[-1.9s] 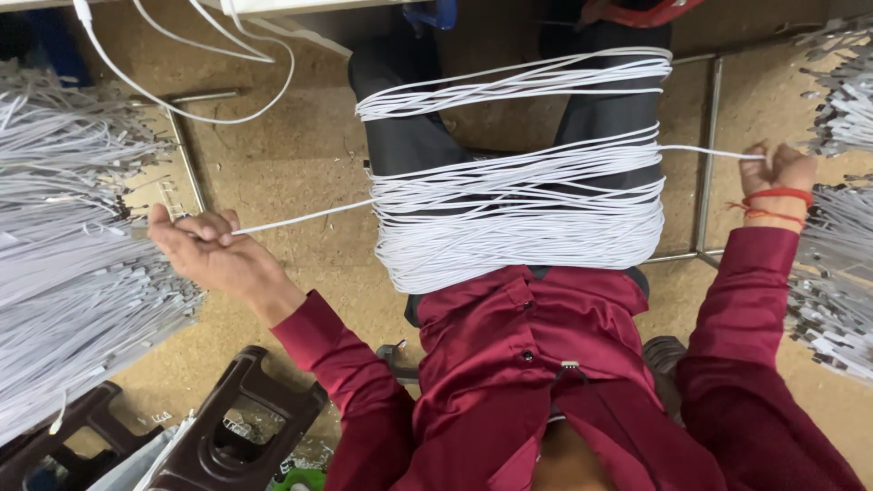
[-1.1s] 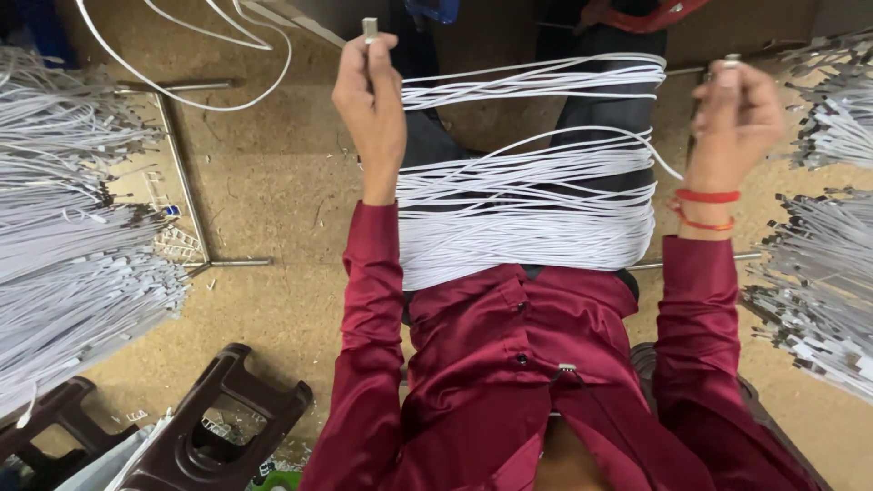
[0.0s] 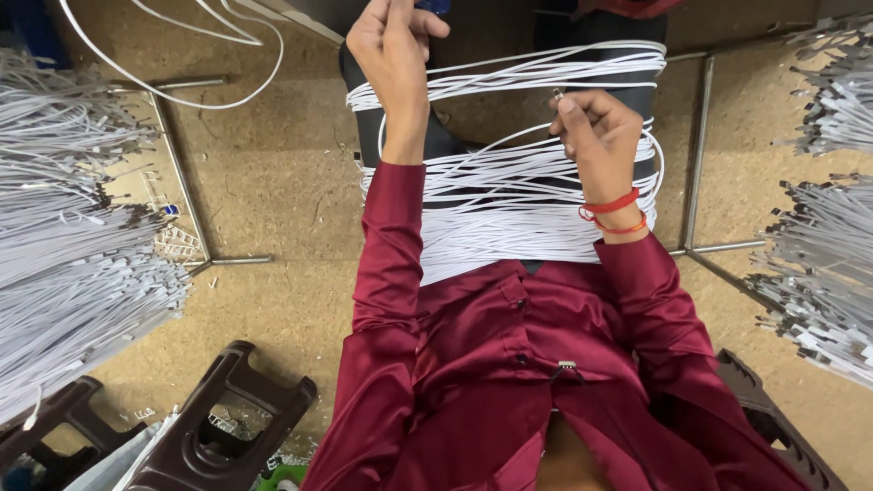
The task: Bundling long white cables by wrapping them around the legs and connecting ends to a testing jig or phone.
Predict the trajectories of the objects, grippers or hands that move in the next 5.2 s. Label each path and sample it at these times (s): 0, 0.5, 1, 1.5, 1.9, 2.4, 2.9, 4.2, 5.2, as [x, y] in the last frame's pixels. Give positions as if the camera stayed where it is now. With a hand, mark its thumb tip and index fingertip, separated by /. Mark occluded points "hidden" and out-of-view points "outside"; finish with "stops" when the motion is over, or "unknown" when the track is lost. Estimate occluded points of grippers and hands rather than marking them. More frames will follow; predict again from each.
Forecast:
left hand: outside/[425, 7] outside/[427, 7] outside/[429, 7] outside/[427, 12] outside/[425, 14] outside/[426, 13] outside/[430, 10] [261, 187]/[274, 192] [392, 155]/[426, 144]
right hand: [565, 103]/[556, 106] [591, 33]/[587, 38] outside/[602, 13] outside/[597, 6] outside/[595, 10] outside/[597, 17] [595, 3]/[590, 23] [784, 97]/[791, 97] [607, 146]/[614, 142]

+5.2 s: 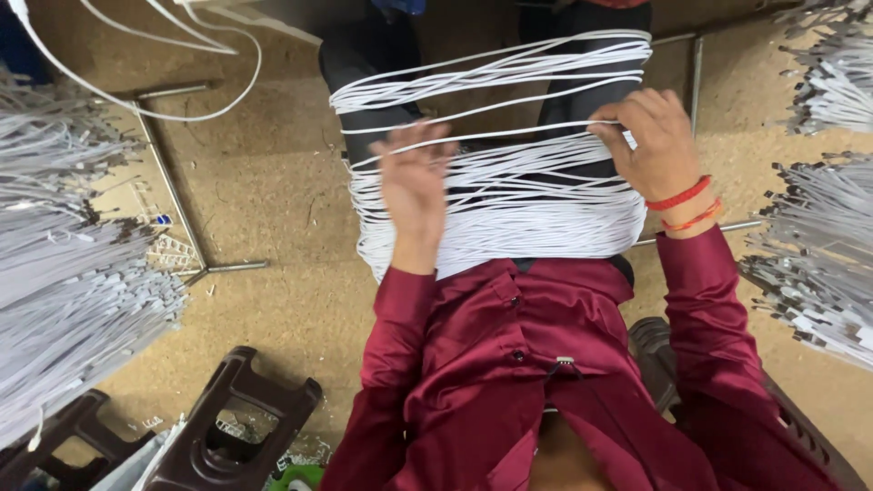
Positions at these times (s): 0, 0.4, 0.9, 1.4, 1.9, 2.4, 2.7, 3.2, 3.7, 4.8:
white USB cable: [507, 132] [498, 153] [497, 164] [527, 128] [504, 117] [492, 110] [488, 106] [488, 70] [501, 66] [501, 69]
left hand: [377, 149]/[411, 135] [262, 212]/[277, 208] [157, 258]/[157, 228] [325, 113]/[358, 96] [387, 48]/[411, 46] [379, 2]/outside outside outside outside outside
right hand: [597, 126]/[603, 122] [691, 131]/[692, 126] [759, 126]/[755, 119] [797, 83]/[800, 70] [569, 86]/[554, 84] [529, 101]/[514, 101] [527, 101]/[512, 101] [528, 95]/[513, 98] [557, 33]/[541, 35] outside

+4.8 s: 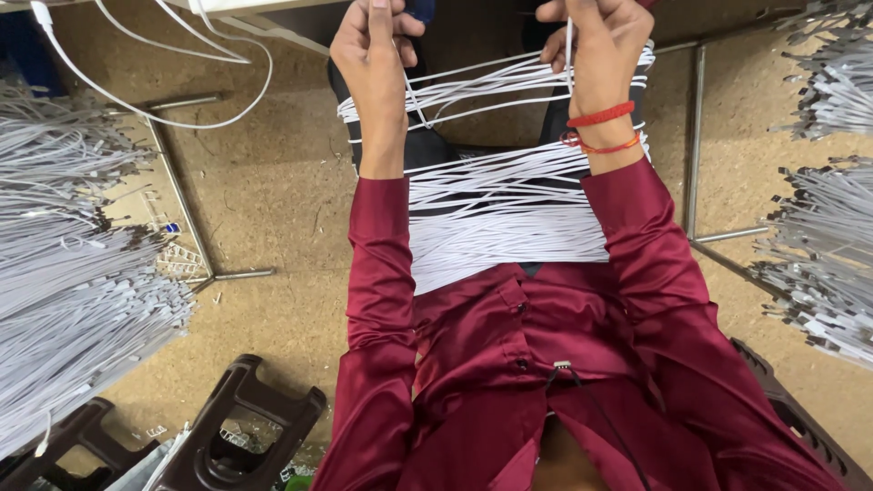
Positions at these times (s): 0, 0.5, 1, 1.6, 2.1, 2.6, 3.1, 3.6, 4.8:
white USB cable: [502, 78] [502, 81] [501, 77] [501, 79] [500, 78] [500, 78] [498, 77] [498, 77] [531, 78]
left hand: outside/[401, 10] outside/[401, 10] outside/[401, 10] outside/[403, 12] outside/[402, 15] outside/[402, 17] outside/[400, 16] outside/[399, 16] [354, 57]/[381, 68]
right hand: outside/[562, 5] outside/[561, 3] outside/[558, 1] outside outside outside outside outside outside/[670, 10]

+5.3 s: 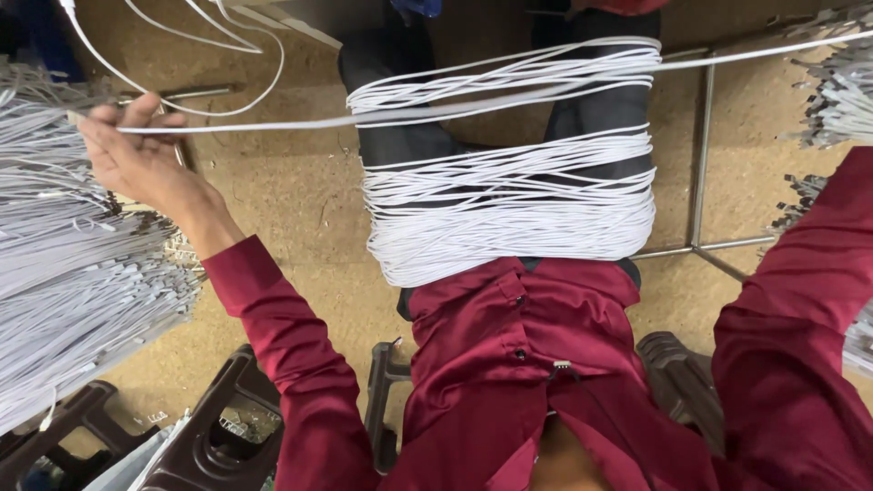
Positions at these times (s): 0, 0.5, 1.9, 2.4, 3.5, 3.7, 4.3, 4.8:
white USB cable: [505, 101] [513, 57] hidden hidden hidden hidden hidden hidden
white USB cable: hidden hidden [515, 137] [496, 148] [518, 73] stops
left hand: [85, 120]/[117, 103] [279, 197]/[312, 194] [283, 162]/[303, 163] [162, 202]/[177, 184] [391, 4]/[417, 6] [392, 1]/[417, 8] outside/[401, 9] outside/[429, 20]

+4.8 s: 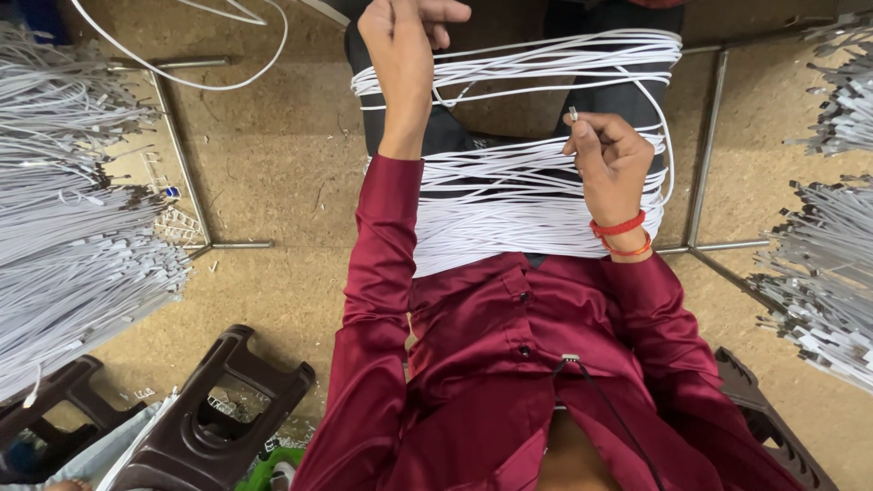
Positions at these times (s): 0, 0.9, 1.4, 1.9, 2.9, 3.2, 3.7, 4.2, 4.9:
white USB cable: [535, 71] [534, 72] [533, 70] [532, 73] [532, 74] [531, 74] [531, 75] [532, 78] [539, 53]
left hand: outside/[447, 10] outside outside outside/[447, 1] outside/[444, 3] outside/[444, 1] outside/[442, 4] outside/[445, 5] outside
right hand: [580, 124]/[571, 120] [595, 76]/[578, 82] outside/[595, 20] outside/[600, 10] outside/[603, 10] outside/[602, 6] outside/[592, 6] outside/[589, 12] outside

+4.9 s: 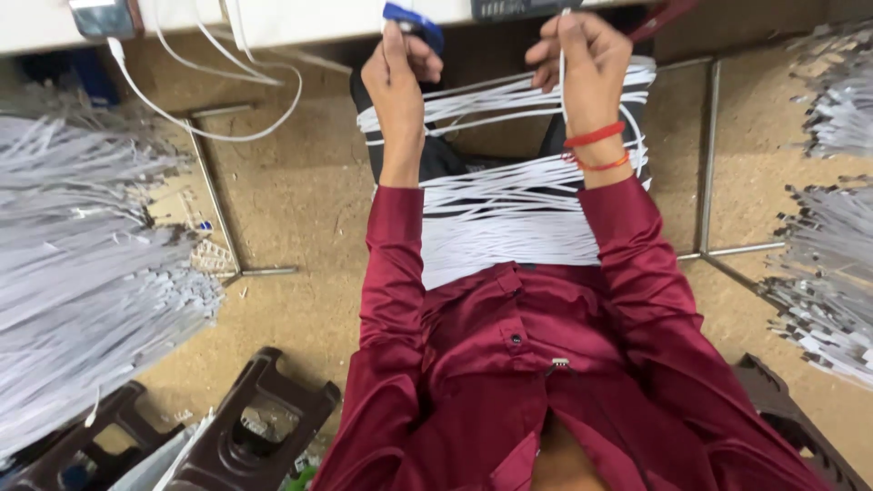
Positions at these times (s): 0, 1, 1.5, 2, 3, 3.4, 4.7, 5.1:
white USB cable: [510, 104] [565, 135] [485, 137] outside [406, 413] stops
white USB cable: hidden hidden hidden hidden [519, 167] [516, 151] [515, 190] [523, 144]
left hand: [387, 31]/[425, 57] [160, 302]/[184, 263] outside/[94, 210] [145, 367]/[232, 329] [490, 174]/[496, 170] [452, 155]/[476, 150] [207, 254]/[219, 237] [342, 133]/[354, 122]
right hand: [570, 17]/[546, 34] outside unknown

